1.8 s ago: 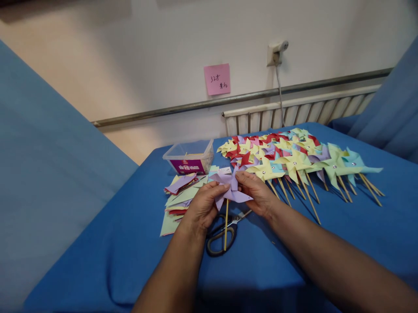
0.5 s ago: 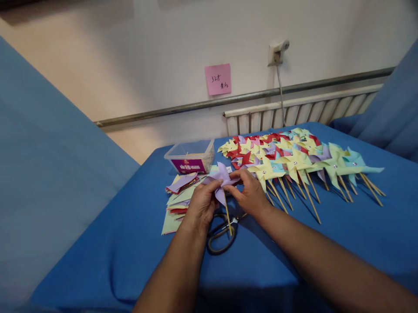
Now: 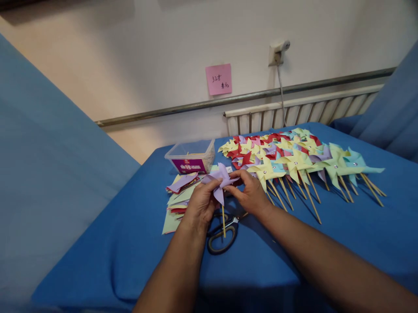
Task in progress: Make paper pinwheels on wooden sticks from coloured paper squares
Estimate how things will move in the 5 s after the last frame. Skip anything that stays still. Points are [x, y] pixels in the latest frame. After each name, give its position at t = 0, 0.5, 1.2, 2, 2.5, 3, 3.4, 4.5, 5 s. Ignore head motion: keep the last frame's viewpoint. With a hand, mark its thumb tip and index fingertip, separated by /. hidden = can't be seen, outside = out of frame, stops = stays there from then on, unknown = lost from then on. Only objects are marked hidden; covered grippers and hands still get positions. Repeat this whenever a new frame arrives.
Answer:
right hand: [225, 187]/[229, 179] [225, 187]/[230, 182] [227, 186]/[229, 185] [227, 186]/[228, 185] [228, 187]/[232, 186] [230, 185]/[230, 184] [232, 178]/[236, 178] [229, 179]/[231, 182] [235, 174]/[236, 179]

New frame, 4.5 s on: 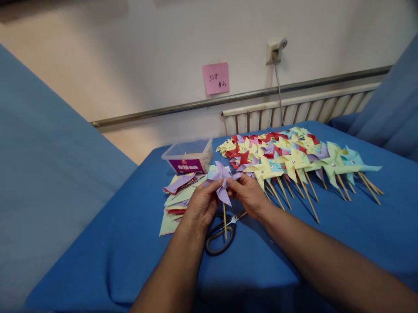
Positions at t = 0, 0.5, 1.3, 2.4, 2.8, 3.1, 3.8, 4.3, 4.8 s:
right hand: [227, 179]/[229, 183] [232, 174]/[234, 179] [235, 172]/[235, 176] [227, 186]/[229, 183] [227, 187]/[228, 183] [227, 188]/[228, 183] [227, 188]/[227, 182] [227, 187]/[227, 181] [232, 180]/[230, 173]

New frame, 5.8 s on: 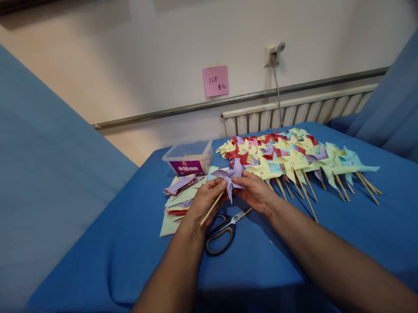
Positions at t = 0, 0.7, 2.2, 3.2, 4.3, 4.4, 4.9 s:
purple paper pinwheel on a wooden stick: [231, 179] [232, 179] [230, 182] [213, 178] [214, 178] [214, 178] [211, 176]
left hand: [229, 182]/[229, 183] [231, 184]/[230, 183] [230, 182]/[232, 186] [217, 177]/[212, 178] [215, 178]/[211, 176] [215, 179]/[212, 176] [212, 176]/[209, 174]
right hand: [231, 180]/[229, 173] [232, 178]/[231, 173] [228, 183]/[228, 178] [216, 210]/[218, 205] [212, 211]/[220, 207] [212, 211]/[221, 207] [211, 206]/[219, 203]

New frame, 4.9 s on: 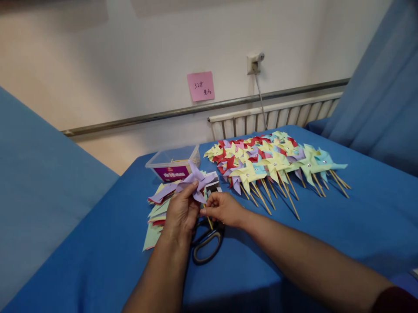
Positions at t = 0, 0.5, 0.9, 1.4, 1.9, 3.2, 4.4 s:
purple paper pinwheel on a wooden stick: [198, 183] [197, 179] [280, 157] [297, 161] [298, 162] [299, 165] [299, 165]
purple paper square with diagonal cuts: [164, 191] [164, 191] [164, 191] [164, 191] [164, 191] [170, 188] [153, 173]
left hand: [198, 183]/[195, 181] [198, 180]/[195, 178] [211, 183]/[213, 175] [216, 187]/[216, 180] [216, 188]/[215, 181] [175, 192]/[170, 194] [153, 184]/[148, 183]
right hand: [199, 214]/[207, 210] [201, 211]/[207, 210] [277, 184]/[282, 191] [301, 182]/[303, 189] [305, 179]/[307, 186] [214, 212]/[206, 214] [206, 212]/[201, 215]

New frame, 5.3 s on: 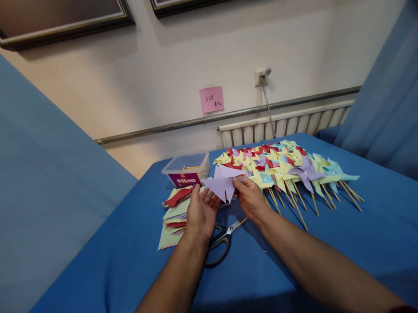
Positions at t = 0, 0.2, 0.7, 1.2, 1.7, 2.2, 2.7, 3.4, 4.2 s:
purple paper square with diagonal cuts: [222, 183] [221, 183] [219, 186] [218, 188] [211, 189] [211, 189] [216, 190] stops
left hand: [200, 183]/[213, 185] [203, 182]/[220, 179] [215, 189]/[215, 182] [216, 189]/[214, 186] [207, 189]/[205, 185] [210, 189]/[208, 186] [218, 191]/[216, 189] [223, 194]/[218, 185] [224, 195]/[218, 187]
right hand: [234, 179]/[234, 184] [233, 179]/[233, 185] [228, 186]/[229, 192] [227, 188]/[228, 193] [231, 196]/[232, 180] [221, 198]/[220, 199] [225, 194]/[227, 198] stops

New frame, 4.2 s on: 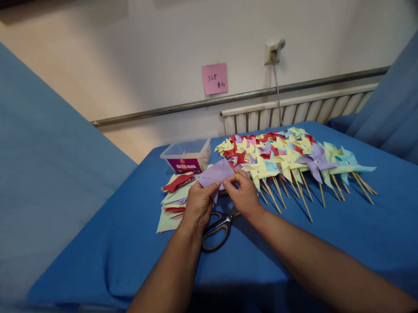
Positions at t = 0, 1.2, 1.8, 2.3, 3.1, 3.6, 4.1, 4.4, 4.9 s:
purple paper square with diagonal cuts: [216, 177] [224, 180] [221, 182] [207, 178] [213, 179] stops
left hand: [224, 182]/[217, 173] [222, 184]/[217, 176] [224, 186]/[222, 188] [210, 181]/[209, 178] [221, 184]/[218, 182] stops
right hand: [225, 181]/[227, 186] [224, 179]/[227, 173] [223, 181]/[228, 174] [225, 192]/[216, 184] [227, 182]/[228, 187] stops

